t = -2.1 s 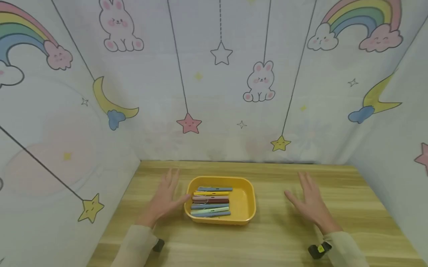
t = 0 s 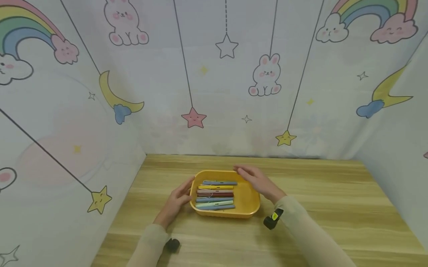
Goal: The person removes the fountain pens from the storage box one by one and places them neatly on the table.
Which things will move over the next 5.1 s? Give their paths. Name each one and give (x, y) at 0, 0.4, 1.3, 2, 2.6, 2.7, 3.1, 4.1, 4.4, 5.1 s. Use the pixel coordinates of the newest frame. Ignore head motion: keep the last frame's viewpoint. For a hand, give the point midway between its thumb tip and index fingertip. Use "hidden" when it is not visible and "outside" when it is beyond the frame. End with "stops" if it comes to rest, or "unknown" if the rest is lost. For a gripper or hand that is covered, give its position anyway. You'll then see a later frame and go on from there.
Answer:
right hand: (232, 167) (227, 170) (222, 179) (224, 183) (223, 186) (223, 186) (223, 186) (225, 180) (225, 178) (227, 177)

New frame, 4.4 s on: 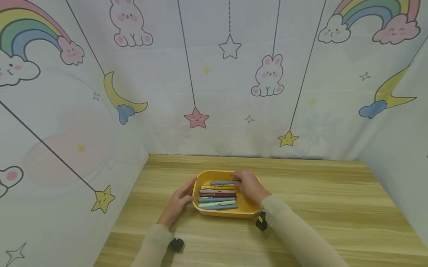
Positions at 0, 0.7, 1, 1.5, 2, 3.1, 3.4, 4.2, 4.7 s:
blue fountain pen: (226, 182) (227, 181) (231, 179) (243, 175) (259, 171) (280, 176) (280, 179) stops
right hand: (228, 178) (230, 177) (233, 177) (245, 175) (260, 170) (281, 175) (281, 177) stops

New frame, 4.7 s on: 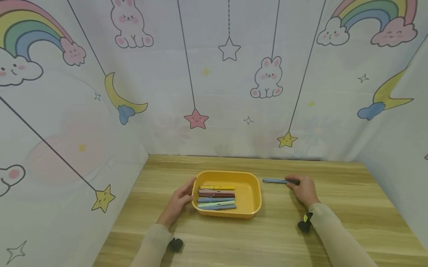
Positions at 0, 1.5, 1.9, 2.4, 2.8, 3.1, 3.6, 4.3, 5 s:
right hand: (281, 179) (250, 169) (239, 171) (232, 174) (227, 178) (227, 180) (225, 181) (221, 184) (220, 187)

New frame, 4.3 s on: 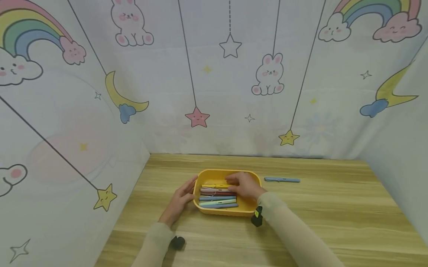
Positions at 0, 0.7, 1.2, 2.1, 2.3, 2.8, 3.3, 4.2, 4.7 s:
yellow fountain pen: (219, 185) (218, 187) (219, 187) (220, 186) (220, 186) (223, 184) (228, 178) (259, 169) (276, 170)
right hand: (223, 182) (222, 185) (222, 185) (224, 183) (226, 182) (228, 179) (233, 177) (264, 170) (280, 171)

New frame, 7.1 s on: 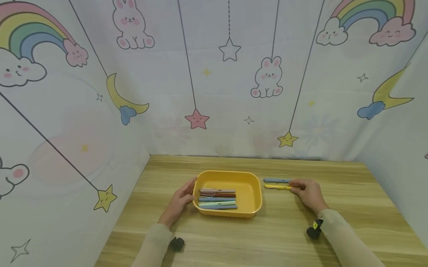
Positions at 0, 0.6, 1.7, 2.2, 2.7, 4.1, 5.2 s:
right hand: (284, 184) (284, 184) (283, 178) (265, 174) (248, 174) (227, 179) (223, 186)

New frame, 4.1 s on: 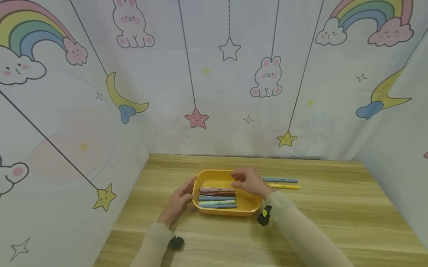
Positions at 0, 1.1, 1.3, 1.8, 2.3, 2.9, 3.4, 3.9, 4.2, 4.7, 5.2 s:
pale pink fountain pen: (217, 189) (217, 189) (217, 189) (217, 189) (218, 187) (221, 189) (223, 186) (224, 185) (224, 185) (225, 181) (233, 177)
right hand: (227, 178) (222, 186) (223, 186) (222, 186) (223, 186) (225, 186) (225, 183) (224, 182) (225, 183) (227, 179) (237, 176)

